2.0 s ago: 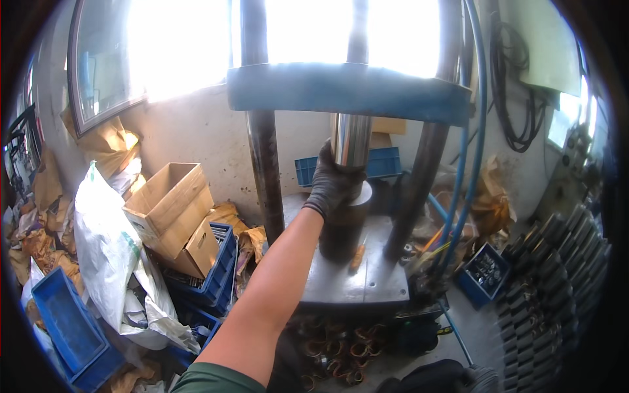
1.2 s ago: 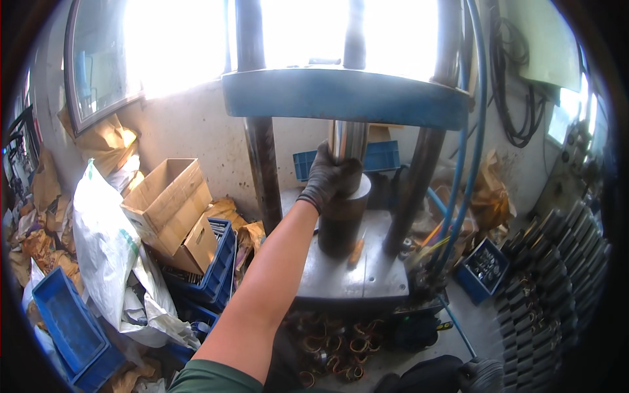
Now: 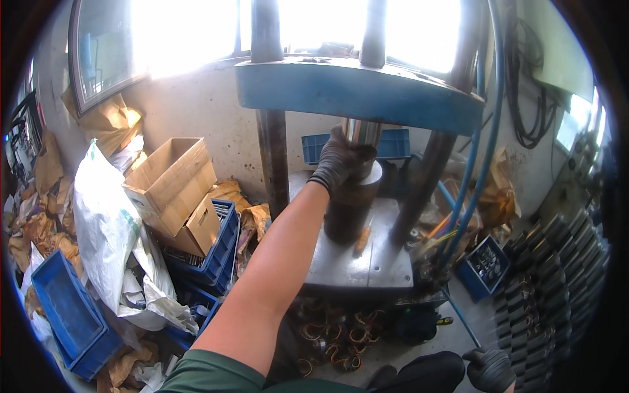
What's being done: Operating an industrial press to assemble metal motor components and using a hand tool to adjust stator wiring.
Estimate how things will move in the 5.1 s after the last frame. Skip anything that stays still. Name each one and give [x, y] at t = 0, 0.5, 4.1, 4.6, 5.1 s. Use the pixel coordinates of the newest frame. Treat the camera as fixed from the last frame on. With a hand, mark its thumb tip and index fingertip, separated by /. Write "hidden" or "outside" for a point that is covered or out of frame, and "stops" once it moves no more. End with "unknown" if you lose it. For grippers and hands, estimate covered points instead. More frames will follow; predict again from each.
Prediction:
shiny steel motor sleeve: [362, 137] [362, 140] [353, 243] [355, 252] [344, 269]
press lever with ball knob: [464, 322] [463, 321] hidden hidden [476, 316]
left hand: [375, 152]/[348, 134] [374, 155]/[347, 141] [360, 247]/[349, 241] [340, 228]/[317, 219] [340, 232]/[331, 223]

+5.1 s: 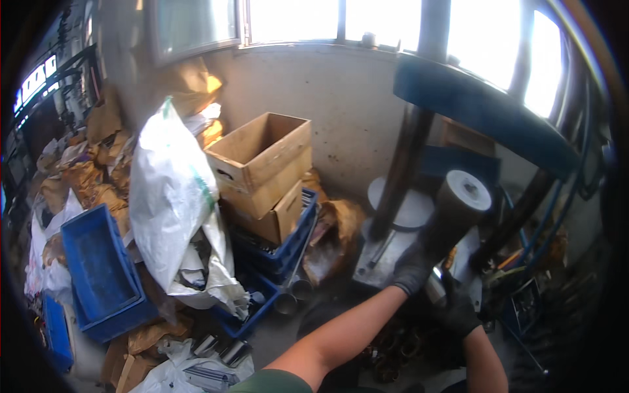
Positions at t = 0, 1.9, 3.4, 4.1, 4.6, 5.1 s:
shiny steel motor sleeve: [435, 287] [492, 370] hidden outside stops
left hand: [441, 250]/[432, 240] [437, 277]/[442, 272] [415, 264]/[416, 259] [432, 280]/[431, 273] [442, 287]/[440, 280] [447, 288]/[442, 280]
right hand: [432, 305]/[449, 271] [479, 368]/[475, 369] outside outside [423, 351]/[423, 341] [410, 343]/[416, 331]

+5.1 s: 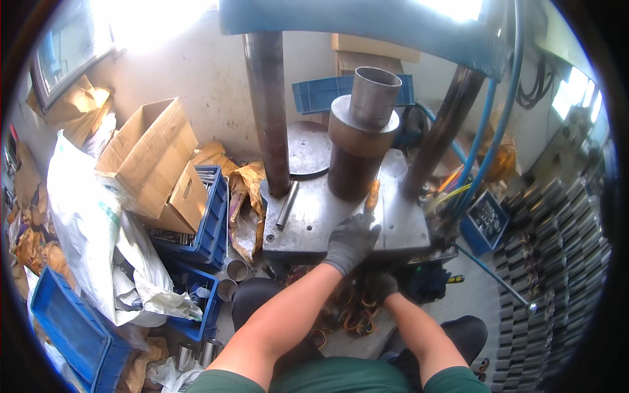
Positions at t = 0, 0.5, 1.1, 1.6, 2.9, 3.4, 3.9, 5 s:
wound stator with colored wires: hidden [394, 296] [408, 250] [404, 239] [404, 242] [399, 240] [396, 237] [372, 208]
left hand: [375, 227]/[367, 218] [384, 229]/[377, 218] [407, 271]/[402, 236] [381, 223]/[409, 236] [384, 218]/[405, 230] [378, 222]/[398, 234] [389, 226]/[402, 227] [373, 210]/[368, 201]
right hand: [367, 289]/[368, 274] [404, 290]/[401, 280] [426, 235]/[431, 220] [414, 251]/[421, 225] [429, 239]/[416, 222] [426, 236]/[410, 222] [416, 236]/[409, 217] [420, 229]/[419, 226]

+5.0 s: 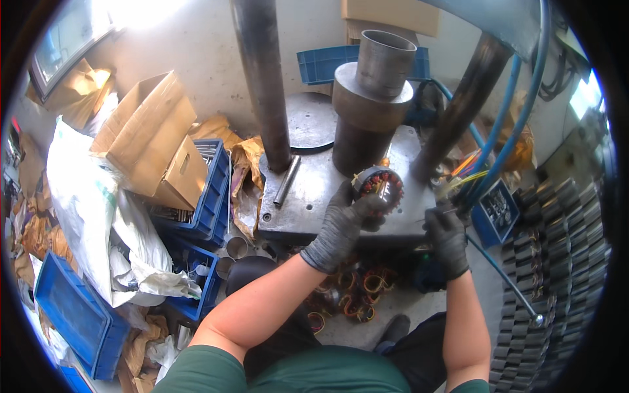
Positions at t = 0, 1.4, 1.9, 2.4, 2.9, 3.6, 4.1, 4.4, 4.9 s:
wound stator with colored wires: [378, 190] [388, 208] [393, 210] [390, 211] [411, 214] [403, 217] [374, 189] [384, 203] [408, 225]
thin metal pick tool: [439, 213] [418, 225] [414, 236] [412, 227] [428, 223] [423, 220] hidden hidden hidden
left hand: [378, 192]/[374, 180] [387, 214]/[381, 195] [392, 216]/[384, 195] [388, 209]/[389, 199] [389, 201]/[403, 214] [385, 203]/[399, 218] [381, 202]/[369, 189] [391, 225]/[379, 202] [403, 251]/[412, 205]
right hand: [429, 215]/[428, 212] [433, 232]/[424, 229] [424, 245]/[423, 243] [419, 231]/[418, 216] [431, 223]/[427, 215] [423, 227]/[423, 214] [405, 215]/[404, 202] [404, 210]/[403, 197] [407, 233]/[394, 215]

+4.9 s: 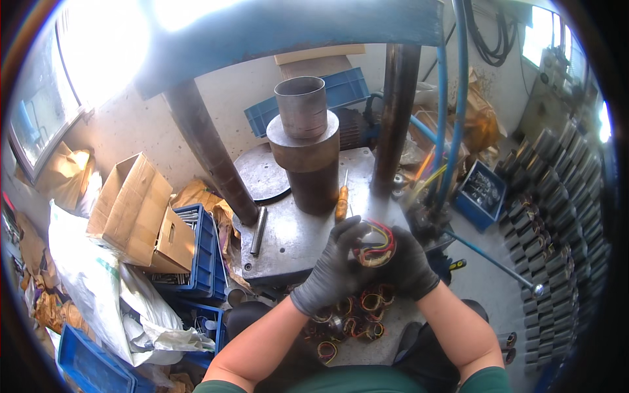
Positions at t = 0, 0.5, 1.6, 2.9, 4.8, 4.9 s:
wound stator with colored wires: [372, 244] [367, 254] [370, 253] [298, 74] stops
left hand: [375, 268]/[366, 225] [377, 262]/[360, 236] [372, 269]/[352, 227] [299, 87]/[282, 68] [253, 334]/[241, 328] [252, 326]/[241, 320]
right hand: [372, 251]/[359, 237] [381, 243]/[366, 233] [383, 234]/[359, 235] [397, 219]/[372, 216] unknown

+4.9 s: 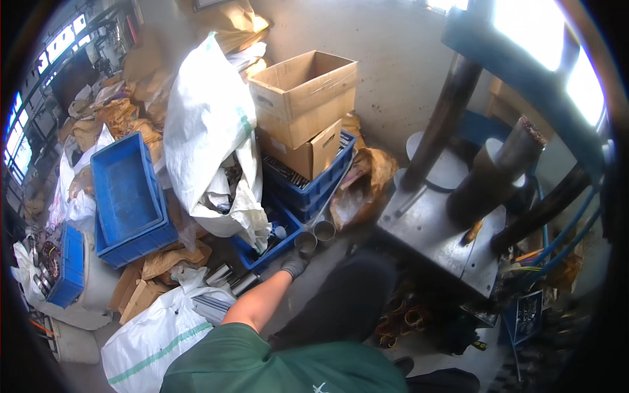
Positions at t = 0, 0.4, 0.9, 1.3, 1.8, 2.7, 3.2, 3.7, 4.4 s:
press lever with ball knob: hidden [528, 340] [540, 319] [535, 323] [540, 321] [543, 322] [544, 324] [541, 327] [539, 329]
shiny steel motor sleeve: [306, 245] [301, 258] [312, 182] [457, 128] [485, 88] [511, 90] [518, 94] [520, 101] [517, 104]
left hand: [308, 260]/[302, 249] [301, 264]/[293, 255] [284, 182]/[308, 170] [450, 126]/[457, 123] [495, 82]/[479, 74] [519, 88]/[500, 71] [529, 94]/[510, 72] [530, 107]/[516, 76] [524, 122]/[510, 94]
right hand: [525, 381]/[532, 379] [551, 350]/[558, 348] [571, 316]/[574, 318] [566, 318]/[569, 317] [567, 317]/[570, 316] [572, 317]/[572, 313] [573, 315]/[578, 308] [569, 313]/[574, 305] [567, 314]/[568, 309]

